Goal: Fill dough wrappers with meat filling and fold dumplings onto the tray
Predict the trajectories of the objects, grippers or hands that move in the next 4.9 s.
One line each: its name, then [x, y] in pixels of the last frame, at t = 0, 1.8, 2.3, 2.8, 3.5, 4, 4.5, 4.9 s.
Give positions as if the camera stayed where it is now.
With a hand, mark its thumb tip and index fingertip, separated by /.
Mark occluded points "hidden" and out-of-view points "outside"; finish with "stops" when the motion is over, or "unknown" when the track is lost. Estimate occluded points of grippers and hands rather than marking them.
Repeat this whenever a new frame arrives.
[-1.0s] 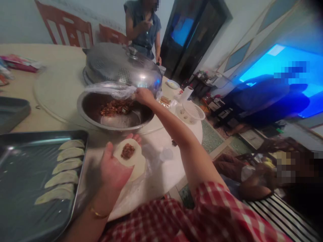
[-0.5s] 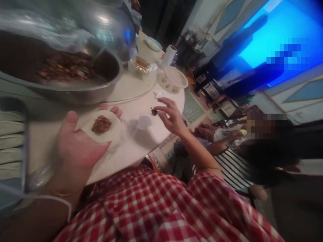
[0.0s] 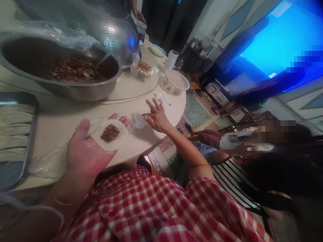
dumpling wrapper with meat filling: [110, 134] hidden hidden [124, 116] [112, 119] [109, 119] [117, 124] [107, 125]

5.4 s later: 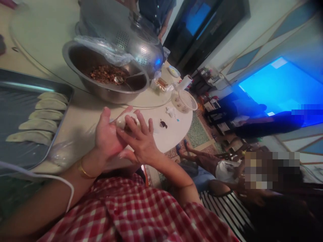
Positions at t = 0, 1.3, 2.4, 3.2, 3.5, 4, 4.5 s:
dumpling wrapper with meat filling: [125, 123] [128, 123] [130, 128] [140, 143] [135, 147] [136, 151] [137, 151]
left hand: [109, 107]/[132, 108] [96, 107]/[127, 101] [115, 107]/[135, 110] [142, 130]/[150, 126] [147, 137]/[149, 128] [151, 140]/[151, 134] [150, 140]/[150, 133]
right hand: [112, 155]/[114, 130] [131, 153]/[117, 136] [137, 157]/[135, 145] [142, 154]/[138, 155] [131, 158]/[129, 157] [133, 153]/[135, 151] [137, 150]/[137, 148]

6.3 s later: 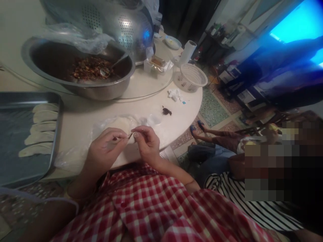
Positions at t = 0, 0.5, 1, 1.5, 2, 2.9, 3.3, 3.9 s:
dumpling wrapper with meat filling: [128, 138] [128, 137] [127, 139] [124, 139] [123, 139] [122, 139] [120, 142] [120, 140]
left hand: [125, 138]/[126, 139] [124, 136]/[126, 134] [123, 136]/[125, 138] [120, 140]/[119, 138] [115, 141]/[117, 141] [116, 142]/[119, 144] [116, 141]/[118, 140] [116, 145]/[119, 141]
right hand: [135, 134]/[133, 132] [133, 138]/[128, 135] [130, 139]/[128, 134] [132, 137]/[129, 133] [127, 137]/[123, 135] [127, 139]/[120, 138] [125, 142]/[119, 139] [123, 140]/[122, 136]

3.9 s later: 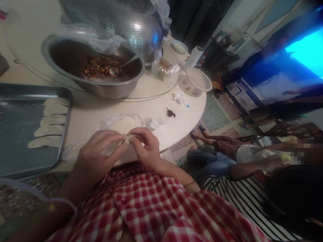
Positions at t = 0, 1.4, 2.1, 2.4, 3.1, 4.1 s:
dumpling wrapper with meat filling: [127, 138] [127, 138] [129, 137] [133, 136] [134, 137] [130, 137]
left hand: [124, 142]/[126, 139] [121, 142]/[121, 138] [129, 138]/[129, 127] [130, 132]/[131, 132] unknown
right hand: [130, 139]/[130, 134] [135, 136]/[135, 131] [133, 141]/[131, 129] [144, 136]/[142, 126] [144, 136]/[140, 134] [141, 138]/[135, 140]

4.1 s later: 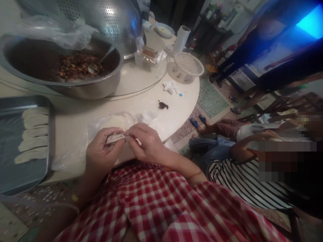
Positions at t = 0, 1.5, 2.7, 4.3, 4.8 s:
dumpling wrapper with meat filling: [117, 138] [122, 139] [141, 142] [143, 151] [142, 149]
left hand: [123, 138]/[121, 132] [127, 138]/[126, 136] [141, 144]/[142, 143] [146, 156]/[149, 148] [143, 150]/[144, 146]
right hand: [127, 137]/[123, 139] [132, 136]/[130, 139] [142, 119]/[119, 124] unknown

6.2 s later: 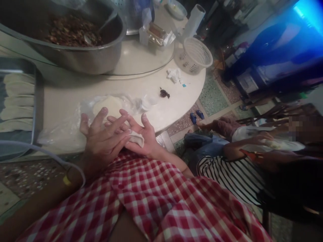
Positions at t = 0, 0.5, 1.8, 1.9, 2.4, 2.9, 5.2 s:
dumpling wrapper with meat filling: [135, 138] [136, 136] [134, 137] [134, 136] [133, 137] [133, 139] [135, 145]
left hand: [124, 136]/[131, 132] [123, 135]/[124, 134] [124, 136]/[125, 135] [123, 136]/[125, 134] [122, 136]/[123, 133] [122, 137]/[129, 132] [135, 149]/[137, 142]
right hand: [141, 115]/[118, 110] [145, 113]/[124, 107] [142, 114]/[122, 107] [142, 114]/[122, 107] [141, 114]/[120, 109] [140, 115]/[118, 110] [130, 121]/[115, 126]

